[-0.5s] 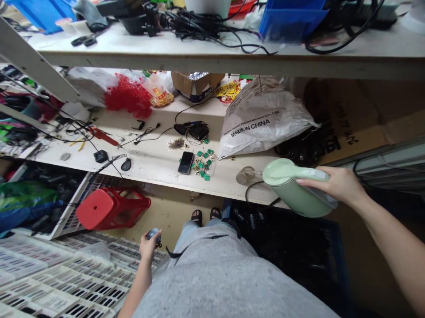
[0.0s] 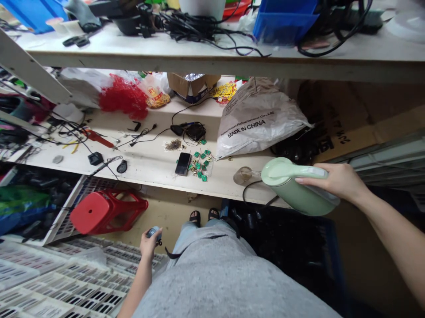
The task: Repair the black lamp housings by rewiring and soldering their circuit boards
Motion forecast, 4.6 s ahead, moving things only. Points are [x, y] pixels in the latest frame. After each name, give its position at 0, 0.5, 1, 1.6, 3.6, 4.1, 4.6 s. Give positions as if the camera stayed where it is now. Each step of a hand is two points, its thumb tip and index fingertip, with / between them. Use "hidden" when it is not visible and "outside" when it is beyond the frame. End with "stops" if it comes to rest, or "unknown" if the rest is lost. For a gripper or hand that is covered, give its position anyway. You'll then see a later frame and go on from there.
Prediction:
mint green electric kettle: [297, 186] [298, 187] [302, 185] [301, 183] hidden hidden outside
round blue bottle cap: [153, 233] [154, 234] [154, 235] [154, 235] [212, 175] [245, 169] [245, 172]
left hand: [161, 227]/[152, 229] [161, 227]/[152, 229] [161, 229]/[152, 231] [161, 229]/[152, 231] [220, 175]/[210, 167] [247, 178]/[245, 160] [243, 182]/[239, 160]

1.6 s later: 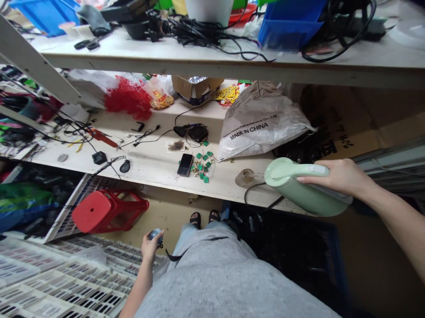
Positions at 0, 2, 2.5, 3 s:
mint green electric kettle: [304, 186] hidden hidden outside
round blue bottle cap: [155, 235] [214, 176] [247, 171] [247, 174]
left hand: [162, 229]/[153, 231] [223, 176]/[212, 168] [249, 180]/[248, 163] [245, 184]/[242, 162]

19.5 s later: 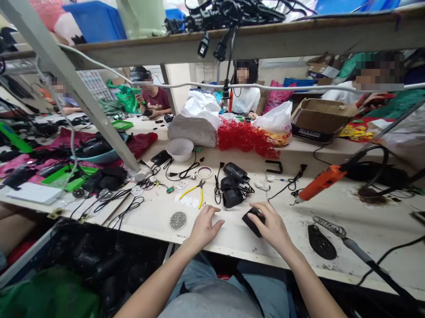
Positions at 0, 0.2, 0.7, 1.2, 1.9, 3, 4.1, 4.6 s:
black lamp housing with cord: [232, 193] [232, 193] [229, 190] [221, 208] [229, 217] [239, 207] [232, 215] [233, 216]
left hand: [220, 219]/[221, 211] [221, 219]/[223, 215] [223, 202]/[227, 198] [213, 215]/[203, 215] [223, 212]/[215, 210] [198, 211]/[195, 213] [233, 232]/[223, 207] [233, 235]/[222, 206]
right hand: [250, 211]/[247, 205] [263, 216]/[260, 220] [243, 190]/[241, 188] [236, 188]/[234, 191] [229, 208]/[228, 199] [242, 215]/[246, 194] [255, 226]/[251, 205] [240, 222]/[237, 207]

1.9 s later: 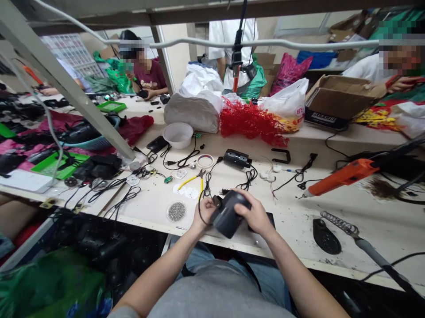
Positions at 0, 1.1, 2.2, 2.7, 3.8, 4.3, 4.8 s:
black lamp housing with cord: [230, 214] [243, 204] [234, 210] [235, 211] [236, 211] [234, 209] [233, 208]
black square holder block: [260, 219] [260, 219] [257, 211] [260, 209] stops
orange electric screwdriver: [343, 177] [343, 177] [343, 177] [343, 177] [299, 207] [281, 234] hidden
left hand: [224, 206]/[215, 203] [197, 206]/[194, 208] [234, 226]/[223, 199] [233, 229]/[223, 199] [240, 226]/[238, 201] [236, 221]/[237, 201] [236, 218]/[237, 202]
right hand: [231, 203]/[229, 192] [244, 211]/[250, 187] [257, 219]/[254, 198] [241, 216]/[238, 201] [333, 214]/[265, 190] [254, 222]/[244, 214] unknown

